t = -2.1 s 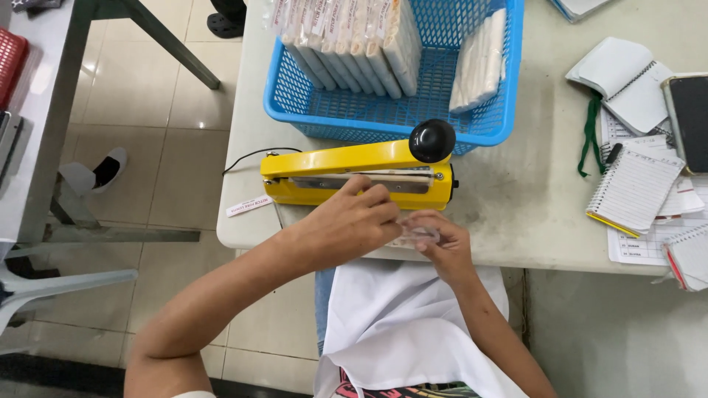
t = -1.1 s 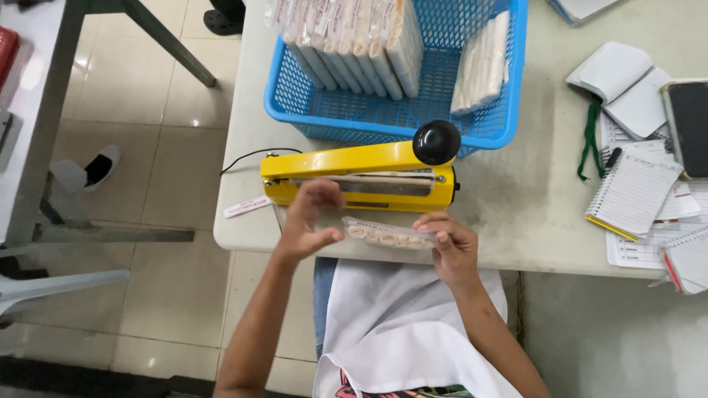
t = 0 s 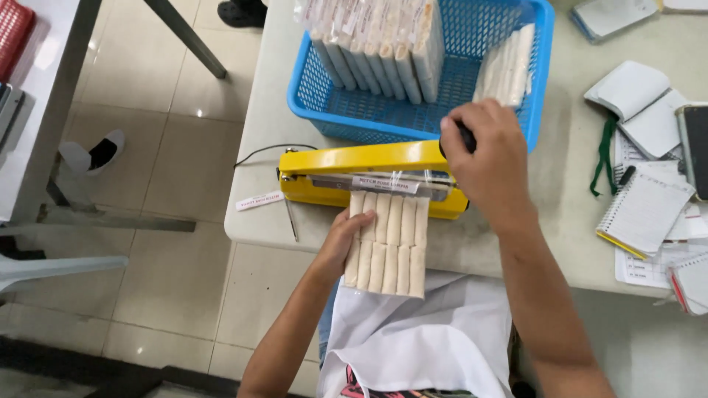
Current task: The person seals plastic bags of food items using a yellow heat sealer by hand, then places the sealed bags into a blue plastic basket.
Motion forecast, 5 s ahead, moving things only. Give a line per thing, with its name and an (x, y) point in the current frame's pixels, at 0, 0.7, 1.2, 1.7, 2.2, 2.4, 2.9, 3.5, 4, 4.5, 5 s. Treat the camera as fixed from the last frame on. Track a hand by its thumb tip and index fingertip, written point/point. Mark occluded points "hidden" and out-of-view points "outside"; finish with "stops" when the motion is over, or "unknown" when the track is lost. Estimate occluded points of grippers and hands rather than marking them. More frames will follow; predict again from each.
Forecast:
clear bag of spring rolls: (386, 240) (389, 239) (389, 235) (417, 257) (437, 109) (444, 57) (463, 42) hidden hidden hidden hidden
clear bag of spring rolls: (501, 66) (501, 66) (501, 66) (501, 66) (501, 66) (501, 66) (504, 62) (675, 200) (444, 256) (443, 243) (425, 249)
left hand: (375, 211)/(378, 205) (378, 214)/(377, 206) (380, 217)/(379, 205) (412, 279)/(417, 242) unknown
right hand: (443, 122)/(448, 124) (459, 156)/(451, 166) (461, 151)/(453, 152) (456, 243)/(451, 241) (595, 14)/(583, 21) (523, 14)/(534, 18) (528, 3)/(531, 7) outside (474, 259)/(469, 252) (449, 245)/(451, 232) (448, 242)/(441, 236)

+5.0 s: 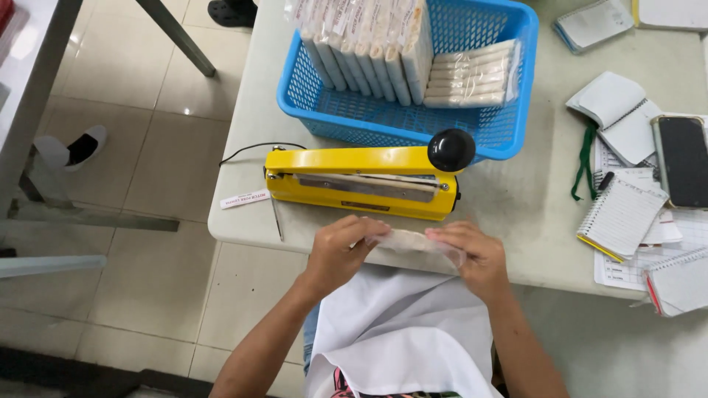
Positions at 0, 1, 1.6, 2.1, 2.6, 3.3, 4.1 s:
clear bag of spring rolls: (412, 249) (377, 232) (362, 221) (363, 223) (364, 225) (367, 226) (389, 245)
left hand: (383, 237)/(391, 231) (366, 246)/(371, 222) (350, 231)/(356, 208) (351, 231)/(356, 210) (352, 227)/(363, 210) (353, 231)/(360, 211) (312, 229)/(316, 208)
right hand: (435, 242)/(428, 236) (421, 168)/(432, 161) (518, 101)/(502, 119) (438, 153)/(442, 176) (449, 150)/(447, 175) (445, 153)/(436, 165) (430, 242)/(426, 238)

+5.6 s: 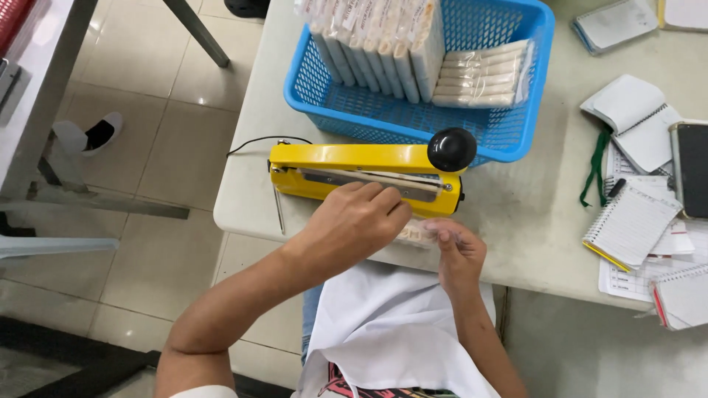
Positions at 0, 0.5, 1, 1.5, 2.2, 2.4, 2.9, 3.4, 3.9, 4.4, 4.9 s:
clear bag of spring rolls: (418, 233) (433, 234) (431, 234) (421, 233) (412, 225) (395, 246) (381, 231) (380, 232) (383, 228) (384, 230) (410, 249)
white printed paper label: hidden (439, 230) (445, 226) (428, 225) (414, 219) (407, 202) (393, 177) (392, 184) (395, 182) hidden hidden
left hand: (391, 212)/(399, 216) (429, 233)/(445, 215) (417, 231)/(431, 222) (407, 220)/(418, 222) (402, 251)/(404, 217) (396, 231)/(389, 221) (374, 198)/(379, 198) (373, 200)/(381, 199) (377, 205)/(381, 199) (380, 210)/(381, 201) (407, 270)/(415, 235)
right hand: (441, 228)/(429, 226) (440, 228)/(432, 225) (450, 228)/(439, 216) (455, 224)/(439, 216) (464, 211)/(448, 213) (446, 189)/(439, 194) (503, 138)/(495, 141) (433, 141)/(451, 166) (443, 144)/(451, 169) (447, 143)/(446, 164) (448, 236)/(445, 233)

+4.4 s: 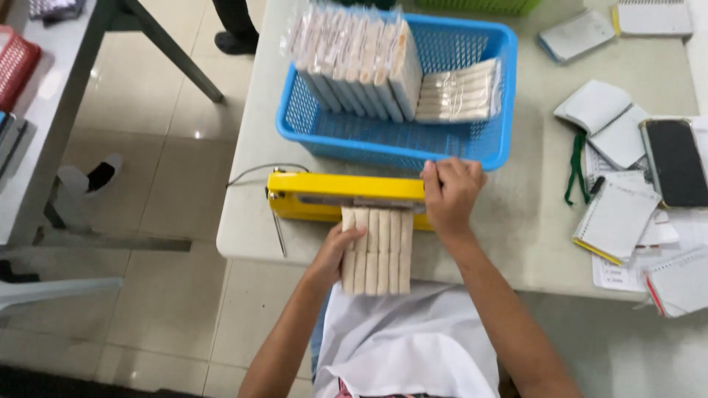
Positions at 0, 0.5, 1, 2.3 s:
clear bag of spring rolls: (377, 248) (401, 264) (492, 88) hidden
clear bag of spring rolls: (458, 93) (458, 93) hidden (426, 73)
left hand: (371, 228)/(372, 220) (399, 285)/(404, 250) outside/(459, 22) (403, 136)/(400, 128)
right hand: (427, 162)/(429, 182) (436, 249)/(433, 246) (515, 74)/(528, 86) (431, 54)/(430, 87)

